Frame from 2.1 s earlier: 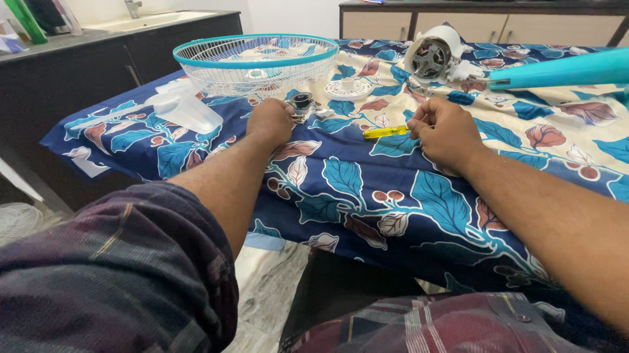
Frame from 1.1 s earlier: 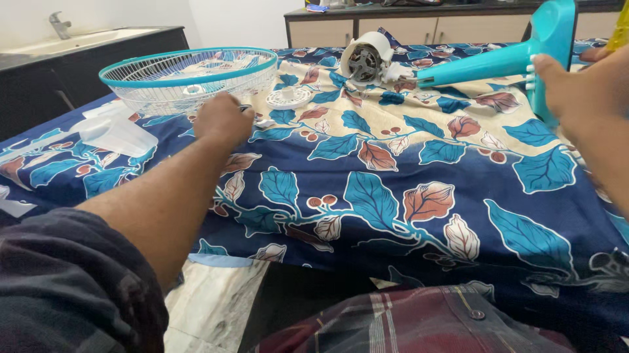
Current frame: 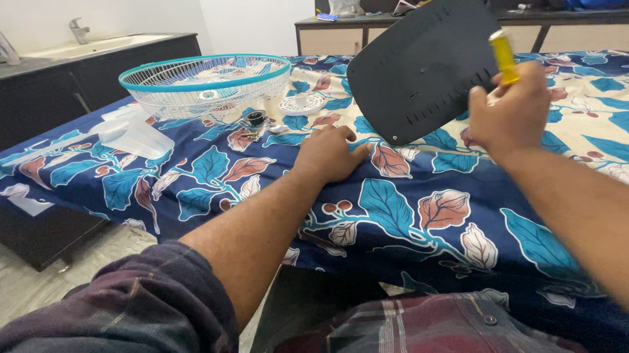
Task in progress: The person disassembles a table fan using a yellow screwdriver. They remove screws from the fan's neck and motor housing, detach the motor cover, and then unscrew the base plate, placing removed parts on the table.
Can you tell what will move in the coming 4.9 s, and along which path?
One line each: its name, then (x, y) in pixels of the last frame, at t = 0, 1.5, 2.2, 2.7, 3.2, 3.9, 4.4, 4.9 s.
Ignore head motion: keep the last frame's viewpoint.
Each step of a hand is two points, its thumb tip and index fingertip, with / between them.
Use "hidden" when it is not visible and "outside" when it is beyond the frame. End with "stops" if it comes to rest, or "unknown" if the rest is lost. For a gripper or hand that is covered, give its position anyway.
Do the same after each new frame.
yellow screwdriver: (506, 63) (542, 85) (435, 149) (447, 144) (466, 159) (498, 149) (512, 145) (508, 157)
teal table fan body with black base: (423, 73) (421, 84) (421, 84) (421, 84) (420, 83) (429, 84) (428, 76) (432, 83)
left hand: (370, 150)/(351, 142) (361, 154)/(343, 144) (429, 149)/(420, 159) (456, 150)/(440, 151) (372, 115)/(332, 103) (369, 110)/(357, 117) (362, 104)/(355, 117) (364, 106)/(358, 119)
right hand: (478, 88)/(503, 82) (522, 92)/(526, 108) (508, 97)/(512, 114) (453, 131)/(441, 142) (470, 142)/(453, 152) (485, 136)/(470, 148) (493, 131)/(480, 141) (481, 149)/(483, 157)

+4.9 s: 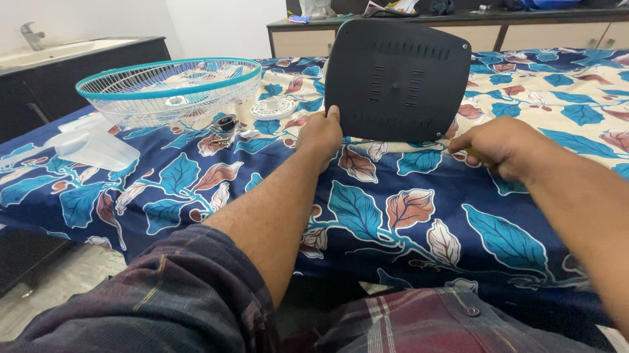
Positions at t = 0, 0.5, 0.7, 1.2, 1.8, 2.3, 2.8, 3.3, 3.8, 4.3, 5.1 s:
yellow screwdriver: (472, 152) (450, 147) (456, 143) (471, 138) (476, 137) (470, 136) (463, 141) (460, 143) (460, 145) (455, 157) (449, 149)
left hand: (332, 107)/(328, 120) (333, 109)/(326, 119) (333, 110)/(327, 119) (336, 111)/(328, 123) (335, 111)/(329, 123) (334, 110)/(328, 122) (335, 110)/(329, 123) (333, 108)/(308, 105) (467, 182)/(450, 156) (469, 177)/(441, 169) (466, 170)/(435, 156)
right hand: (446, 145)/(449, 153) (444, 151)/(458, 151) (460, 142)/(460, 147) (475, 143)/(479, 126) (466, 136)/(492, 117) (464, 138)/(484, 119) (461, 143)/(478, 124) (459, 148)/(474, 128) (470, 141)/(466, 122) (449, 142)/(456, 118) (455, 134)/(443, 139)

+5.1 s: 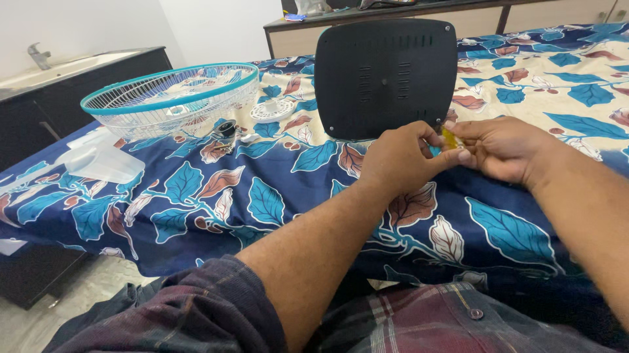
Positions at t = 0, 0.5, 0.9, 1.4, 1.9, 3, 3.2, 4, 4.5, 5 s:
yellow screwdriver: (449, 138) (448, 135) (448, 136) (447, 134) (450, 140) (447, 139) (448, 139) (433, 135) (392, 125) (392, 128)
left hand: (466, 160)/(435, 147) (462, 157)/(431, 142) (463, 156)/(432, 140) (461, 158)/(438, 137) (461, 159)/(439, 139) (457, 160)/(440, 133) (457, 159)/(444, 131) (438, 145)/(434, 127) (378, 108)/(377, 122) (385, 113)/(379, 123)
right hand: (455, 123)/(443, 129) (458, 124)/(444, 129) (461, 128)/(448, 131) (455, 123)/(443, 128) (453, 121)/(442, 128) (455, 124)/(445, 127) (452, 123)/(440, 127) (450, 126)/(442, 129) (441, 128)/(454, 116) (437, 125)/(449, 127)

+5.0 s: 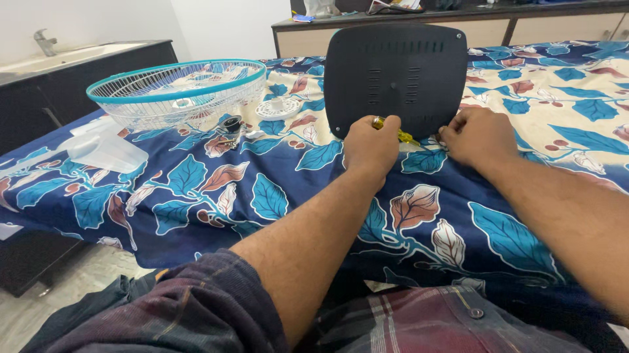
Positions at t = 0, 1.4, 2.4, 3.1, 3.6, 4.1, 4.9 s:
yellow screwdriver: (399, 133) (403, 134) (401, 134) (423, 143) (419, 150) (416, 150) (403, 151)
small silver screw: (437, 136) (439, 136) (439, 140) (433, 134) (416, 136) hidden hidden
left hand: (393, 118)/(386, 128) (397, 121)/(391, 129) (394, 120)/(388, 128) (415, 144)/(410, 144) (418, 136)/(416, 135) (397, 121)/(397, 126) (271, 141)/(260, 134)
right hand: (442, 133)/(453, 136) (442, 133)/(452, 130) (446, 140)/(454, 140) (439, 133)/(440, 129) (424, 135)/(423, 131) (412, 160)/(414, 143) (411, 158)/(409, 147)

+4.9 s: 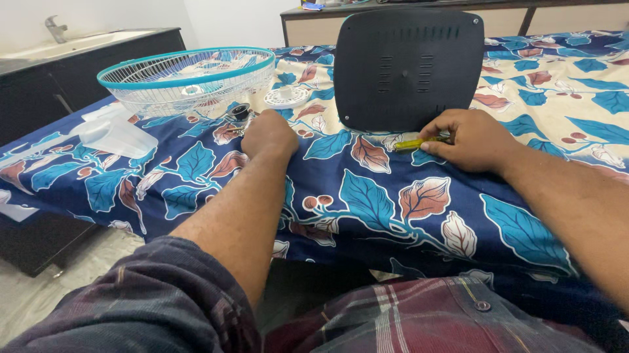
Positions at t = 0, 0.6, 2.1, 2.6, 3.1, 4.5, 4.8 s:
yellow screwdriver: (417, 143) (430, 127) (448, 93) (408, 123) (408, 119) (387, 147) (388, 145)
teal table fan body with black base: (408, 72) (412, 74) (429, 70) stops
small silver screw: (346, 118) (346, 118) (346, 118) (346, 118) (374, 123) stops
left hand: (282, 130)/(271, 124) (347, 110)/(318, 95) (365, 132)/(361, 127) (366, 132)/(359, 126) (373, 126)/(362, 123) (370, 126)/(365, 117) (367, 128)/(365, 115)
right hand: (426, 150)/(423, 139) (437, 132)/(444, 121) (440, 92)/(435, 101) (417, 115)/(399, 117) (410, 114)/(407, 114) (394, 136)/(380, 142) (391, 134)/(383, 143)

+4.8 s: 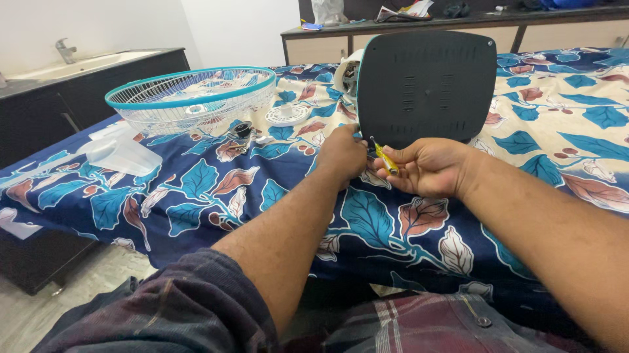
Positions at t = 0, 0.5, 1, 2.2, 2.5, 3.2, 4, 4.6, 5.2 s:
left hand: (364, 143)/(362, 130) (363, 142)/(359, 128) (372, 123)/(371, 147) (376, 132)/(375, 150) (380, 132)/(381, 151) stops
right hand: (388, 148)/(380, 157) (386, 143)/(381, 156) (398, 133)/(389, 151) (406, 142)/(384, 149) (399, 138)/(386, 150) stops

